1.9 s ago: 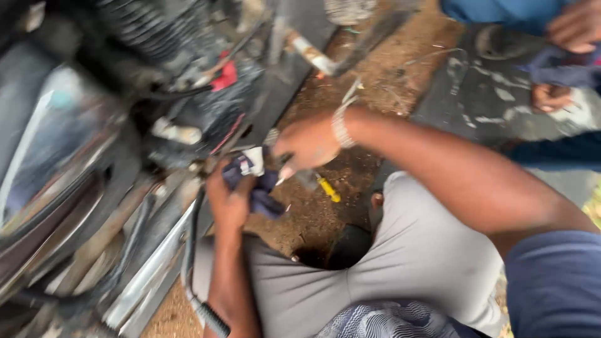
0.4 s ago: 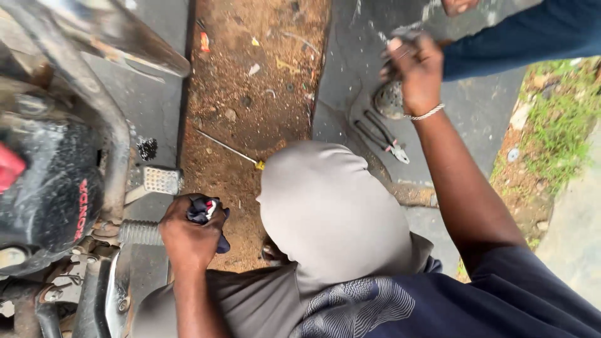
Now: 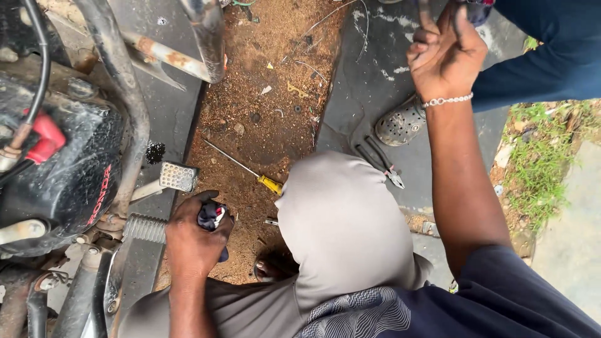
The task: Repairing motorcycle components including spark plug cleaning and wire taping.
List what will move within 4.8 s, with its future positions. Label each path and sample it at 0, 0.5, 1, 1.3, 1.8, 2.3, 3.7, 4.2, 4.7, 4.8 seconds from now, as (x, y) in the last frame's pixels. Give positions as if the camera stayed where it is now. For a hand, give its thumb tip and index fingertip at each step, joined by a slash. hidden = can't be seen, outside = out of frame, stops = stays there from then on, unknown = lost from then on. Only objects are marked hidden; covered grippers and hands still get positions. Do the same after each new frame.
dark navy rag: (212, 220) (211, 218) (246, 215) (256, 214) (187, 213) (92, 261) (95, 262) (101, 265) (102, 257) (101, 256)
blue tape roll: hidden (427, 9) (319, 98) (276, 124) (36, 230) (107, 149) (70, 222) (86, 215) (78, 219) (77, 220)
left hand: (226, 218)/(214, 191) (225, 218)/(213, 196) (260, 218)/(245, 199) (267, 216)/(249, 195) (183, 185)/(176, 188) (88, 232)/(36, 225) (84, 240)/(60, 236) (92, 244)/(67, 238) (94, 239)/(67, 232) (96, 238)/(69, 232)
right hand: (466, 10)/outside (446, 49)/(448, 12) (345, 125)/(320, 92) (293, 146)/(262, 105) (42, 267)/outside (91, 161)/(75, 157) (88, 220)/(64, 210) (95, 214)/(95, 189) (96, 214)/(66, 206) (98, 219)/(65, 209)

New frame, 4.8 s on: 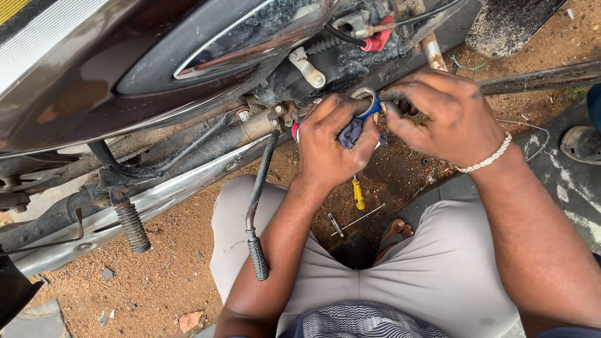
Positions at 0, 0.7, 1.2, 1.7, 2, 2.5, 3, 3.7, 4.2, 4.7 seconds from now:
dark navy rag: (357, 134) (354, 136) (358, 136) (354, 134) (358, 133) (356, 136) (367, 147) (354, 145) (357, 141) (362, 139)
blue tape roll: (364, 101) (366, 105) (369, 106) (367, 104) (368, 105) (364, 99) (424, 58) (380, 77) (408, 93) (467, 115)
red spark plug cap on black cable: (379, 36) (379, 36) (379, 36) (379, 36) (379, 36) (379, 36) (379, 36) (355, 72) (388, 103) (407, 103)
left hand: (372, 122)/(368, 104) (369, 123)/(366, 105) (375, 128)/(372, 108) (369, 123)/(367, 105) (374, 125)/(372, 105) (367, 117)/(364, 102) (368, 110)/(362, 101) (345, 114)/(335, 95) (365, 100)/(351, 64) (379, 113)/(377, 98)
right hand: (389, 114)/(391, 91) (398, 108)/(396, 92) (382, 114)/(397, 97) (397, 105)/(399, 91) (388, 115)/(394, 94) (409, 83)/(406, 72) (410, 88)/(412, 68) (378, 74)/(369, 62) (410, 87)/(393, 79) (425, 116)/(438, 101)

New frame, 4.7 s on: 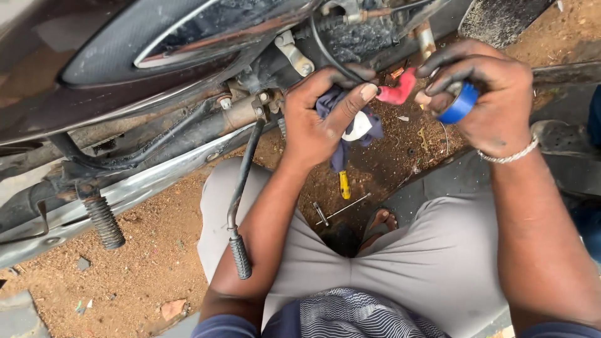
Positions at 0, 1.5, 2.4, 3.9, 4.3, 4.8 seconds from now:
dark navy rag: (351, 125) (351, 152) (334, 155) (348, 145) (351, 147) (357, 146)
blue tape roll: (457, 103) (417, 116) (360, 103) (365, 104) (366, 105) (372, 105)
red spark plug cap on black cable: (398, 89) (345, 100) (300, 121) (320, 114) (324, 115) (332, 114)
left hand: (370, 98)/(368, 82) (358, 106)/(364, 89) (329, 123)/(308, 114) (341, 115)/(335, 108) (343, 116)/(337, 105) (350, 117)/(341, 111)
right hand: (416, 103)/(430, 88) (393, 111)/(398, 95) (378, 117)/(363, 80) (367, 130)/(376, 102) (367, 133)/(376, 104) (373, 130)/(391, 105)

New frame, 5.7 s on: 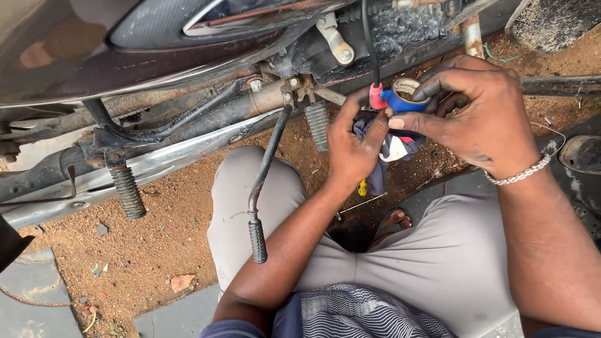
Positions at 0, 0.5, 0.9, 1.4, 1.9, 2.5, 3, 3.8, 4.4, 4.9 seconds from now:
dark navy rag: (391, 148) (393, 150) (391, 159) (381, 149) (378, 153) (382, 157) (383, 165) (382, 173) (391, 176) (404, 158)
blue tape roll: (408, 95) (404, 103) (399, 105) (400, 112) (399, 113) (406, 116) (414, 119) (419, 112) (400, 102) (407, 81)
red spark plug cap on black cable: (377, 97) (379, 97) (380, 97) (380, 95) (383, 100) (388, 104) (391, 117) (392, 126) (409, 131) (391, 110)
left hand: (387, 114)/(378, 91) (385, 121)/(375, 89) (380, 112)/(385, 95) (374, 110)/(370, 95) (373, 114)/(373, 101) (383, 112)/(377, 104) (385, 116)/(378, 116) (379, 118)/(380, 120) (403, 131)/(404, 117) (404, 124)/(386, 102)
right hand: (399, 126)/(419, 94) (393, 132)/(418, 100) (394, 134)/(417, 102) (402, 142)/(417, 119) (393, 146)/(417, 118) (399, 143)/(428, 120) (401, 139)/(439, 132) (405, 134)/(433, 122) (429, 123)/(440, 84) (405, 107)/(415, 93)

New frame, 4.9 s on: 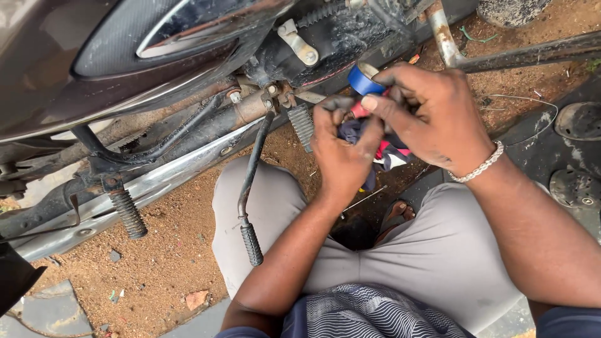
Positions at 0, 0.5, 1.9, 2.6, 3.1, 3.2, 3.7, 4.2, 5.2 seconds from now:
dark navy rag: (380, 153) (384, 162) (386, 176) (407, 207) (385, 157) (379, 152) (374, 153) (381, 161) (383, 187)
blue tape roll: (367, 79) (357, 97) (421, 106) (387, 120) (366, 117) (358, 113) (391, 119) (418, 111) (355, 121)
red spark plug cap on black cable: (361, 108) (349, 122) (344, 129) (370, 147) (359, 139) (353, 136) (350, 132) (341, 130) (337, 140)
left hand: (375, 120)/(354, 101) (374, 121)/(363, 100) (365, 131)/(374, 125) (383, 156)/(406, 163) (382, 131)/(372, 111) (376, 128)/(363, 106) (370, 124)/(351, 104) (365, 125)/(355, 109) (368, 136)/(375, 128)
right hand: (370, 104)/(377, 89) (367, 126)/(370, 107) (423, 125)/(435, 107) (420, 119)/(404, 106) (410, 80)/(396, 61) (446, 79)/(440, 65) (391, 144)/(402, 131) (404, 123)/(431, 128) (401, 92)/(371, 88)

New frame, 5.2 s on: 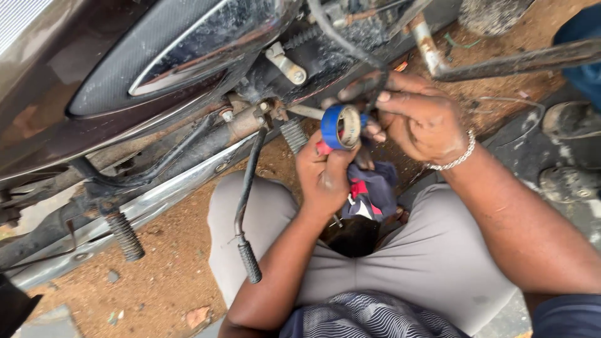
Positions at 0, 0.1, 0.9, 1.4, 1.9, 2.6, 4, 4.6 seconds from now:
dark navy rag: (372, 191) (364, 177) (368, 192) (370, 193) (376, 214) (290, 124) (376, 190) (358, 154)
blue tape roll: (341, 128) (339, 125) (367, 141) (400, 126) (368, 116) (339, 121) (345, 105) (354, 119)
red spark plug cap on black cable: (325, 146) (324, 147) (324, 140) (321, 134) (349, 141) (324, 140) (330, 133) (331, 138)
left hand: (354, 141)/(361, 133) (349, 138)/(347, 127) (340, 137)/(349, 136) (337, 138)/(359, 142) (363, 148)/(384, 162) (341, 128)/(319, 102) (350, 131)/(371, 133) (345, 125)/(328, 104)
right hand: (381, 98)/(353, 95) (389, 92)/(346, 85) (372, 159)/(387, 149) (394, 144)/(409, 133) (394, 123)/(374, 112) (343, 160)/(351, 129) (374, 108)/(362, 95) (352, 121)/(334, 92)

